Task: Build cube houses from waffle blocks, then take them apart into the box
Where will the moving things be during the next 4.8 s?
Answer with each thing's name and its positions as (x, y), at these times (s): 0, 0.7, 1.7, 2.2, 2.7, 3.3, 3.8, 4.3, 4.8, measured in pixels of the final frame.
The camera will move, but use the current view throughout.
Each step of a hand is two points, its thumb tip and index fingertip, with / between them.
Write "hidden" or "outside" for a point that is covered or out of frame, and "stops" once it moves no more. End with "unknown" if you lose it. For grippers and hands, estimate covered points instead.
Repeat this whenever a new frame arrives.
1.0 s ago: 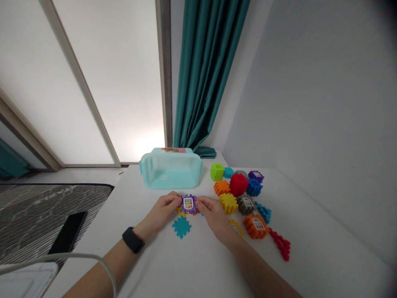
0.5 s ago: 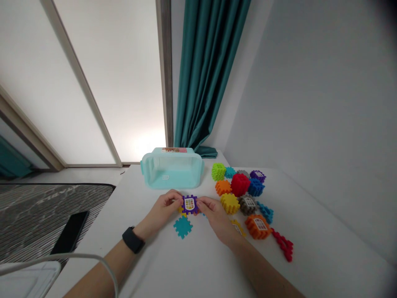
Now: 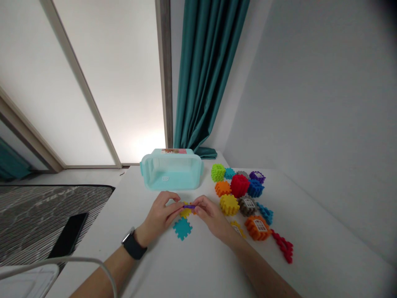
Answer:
purple waffle tile with white window: (190, 207) (189, 206) (207, 197) (250, 187) (271, 176) (262, 172) (260, 174) stops
left hand: (180, 208)/(185, 206) (183, 216)/(184, 199) (201, 207)/(202, 191) (245, 196)/(245, 182) (264, 184)/(261, 172) (255, 175)/(252, 172) stops
right hand: (194, 207)/(194, 208) (197, 215)/(193, 207) (214, 207)/(208, 201) (260, 197)/(253, 190) (277, 184)/(274, 177) (267, 177)/(263, 171) (265, 179)/(261, 173) stops

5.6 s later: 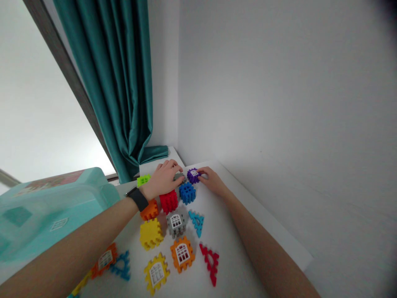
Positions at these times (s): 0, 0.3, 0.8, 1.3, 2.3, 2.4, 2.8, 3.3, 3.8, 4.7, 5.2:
solid yellow square waffle tile: (81, 285) (81, 285) (81, 285) (81, 285) (81, 285) (81, 285) (81, 285) (74, 276) (73, 274) (53, 284) (43, 283)
left hand: (183, 178)/(182, 175) (183, 177)/(182, 174) (181, 179)/(180, 175) (161, 184)/(164, 181) (13, 273)/(41, 257) (16, 275)/(44, 258) (42, 286)/(55, 274) (63, 291)/(78, 261) (66, 293)/(73, 263) outside/(49, 276) outside/(30, 279)
right hand: (199, 178)/(196, 173) (199, 178)/(196, 173) (197, 177)/(194, 172) (179, 183)/(175, 176) (71, 259)/(66, 255) (78, 260)/(71, 257) (85, 284)/(66, 274) (85, 248)/(89, 235) (76, 252)/(86, 237) (74, 262)/(75, 252) (64, 275)/(65, 274)

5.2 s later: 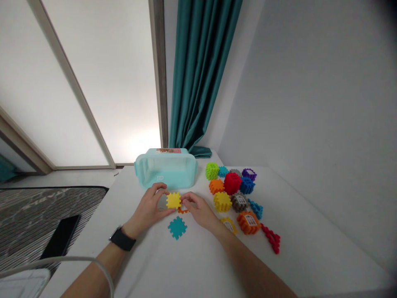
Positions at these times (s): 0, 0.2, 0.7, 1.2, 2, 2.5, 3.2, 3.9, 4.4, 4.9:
solid yellow square waffle tile: (174, 200) (177, 203) (179, 201) (176, 199) (178, 201) (178, 198) (176, 200) (176, 199) (180, 207) (179, 203)
left hand: (173, 209)/(169, 196) (176, 212)/(173, 197) (175, 210)/(173, 196) (173, 207)/(171, 195) (174, 209)/(173, 195) (171, 207)/(172, 192) (172, 207)/(172, 193) (171, 207)/(172, 194) (175, 215)/(178, 199) (169, 201)/(173, 199)
right hand: (183, 201)/(180, 202) (182, 202)/(183, 208) (183, 201)/(183, 204) (184, 207)/(178, 200) (183, 210)/(179, 191) (182, 208)/(180, 190) (184, 207)/(179, 194) (184, 207)/(179, 194) (185, 201)/(182, 191) (181, 205)/(178, 194)

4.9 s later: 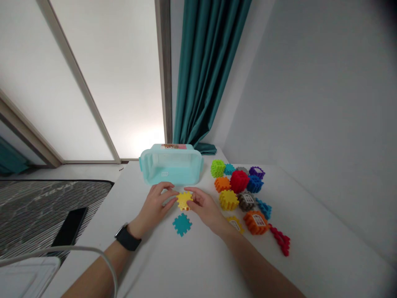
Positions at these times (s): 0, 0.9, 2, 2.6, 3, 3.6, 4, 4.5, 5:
solid yellow square waffle tile: (184, 199) (181, 194) (185, 200) (184, 198) (184, 199) (184, 198) (183, 198) (184, 198) (197, 200)
left hand: (174, 198)/(179, 195) (175, 202)/(176, 189) (178, 196)/(179, 203) (174, 197)/(178, 196) (173, 198)/(178, 196) (179, 205)/(180, 190) (180, 207)/(178, 192) (181, 208)/(179, 191) (191, 210)/(192, 193)
right hand: (186, 202)/(184, 191) (191, 204)/(184, 189) (190, 194)/(188, 197) (190, 194)/(187, 196) (188, 199)/(185, 195) (189, 206)/(186, 190) (187, 207)/(185, 190) (189, 207)/(187, 189) (205, 210)/(201, 195)

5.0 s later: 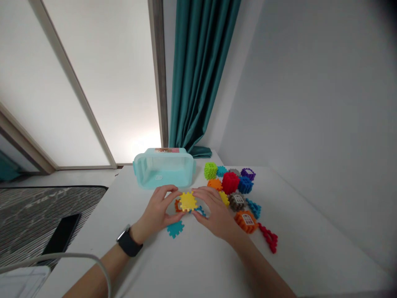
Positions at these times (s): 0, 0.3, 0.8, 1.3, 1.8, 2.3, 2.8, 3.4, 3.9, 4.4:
solid yellow square waffle tile: (188, 201) (212, 200) (221, 196) stops
left hand: (182, 211)/(183, 194) (208, 211)/(208, 193) (213, 202)/(214, 192) (214, 202)/(216, 192) (214, 202)/(215, 193) (215, 202)/(215, 193) (213, 200)/(215, 192) (180, 214)/(182, 208) (176, 240)/(180, 217) (174, 234)/(178, 217)
right hand: (195, 211)/(191, 196) (220, 209)/(217, 198) (230, 204)/(227, 198) (229, 204)/(226, 199) (229, 205)/(227, 200) (231, 206)/(230, 201) (233, 204)/(230, 200) (206, 212)/(200, 208) (198, 228)/(189, 222) (198, 228)/(189, 222)

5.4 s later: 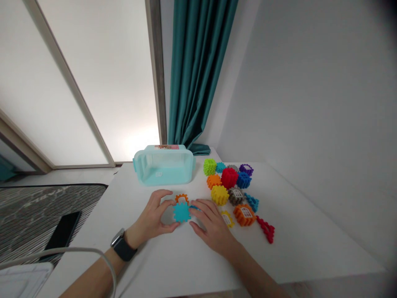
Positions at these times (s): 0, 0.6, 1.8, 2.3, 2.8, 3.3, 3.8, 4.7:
teal square waffle tile: (182, 212) (181, 204) (173, 194) (174, 194) (173, 193) (173, 198) (176, 198) (173, 193)
left hand: (175, 222)/(176, 205) (174, 214)/(174, 196) (168, 202)/(168, 188) (170, 203)/(169, 187) (170, 202)/(169, 187) (170, 203)/(172, 196) (169, 199)/(170, 205) (167, 195)/(167, 202)
right hand: (193, 223)/(187, 213) (191, 211)/(185, 208) (182, 200)/(176, 196) (183, 202)/(177, 197) (183, 201)/(178, 199) (181, 200)/(177, 200) (182, 194)/(179, 190) (183, 200)/(176, 200)

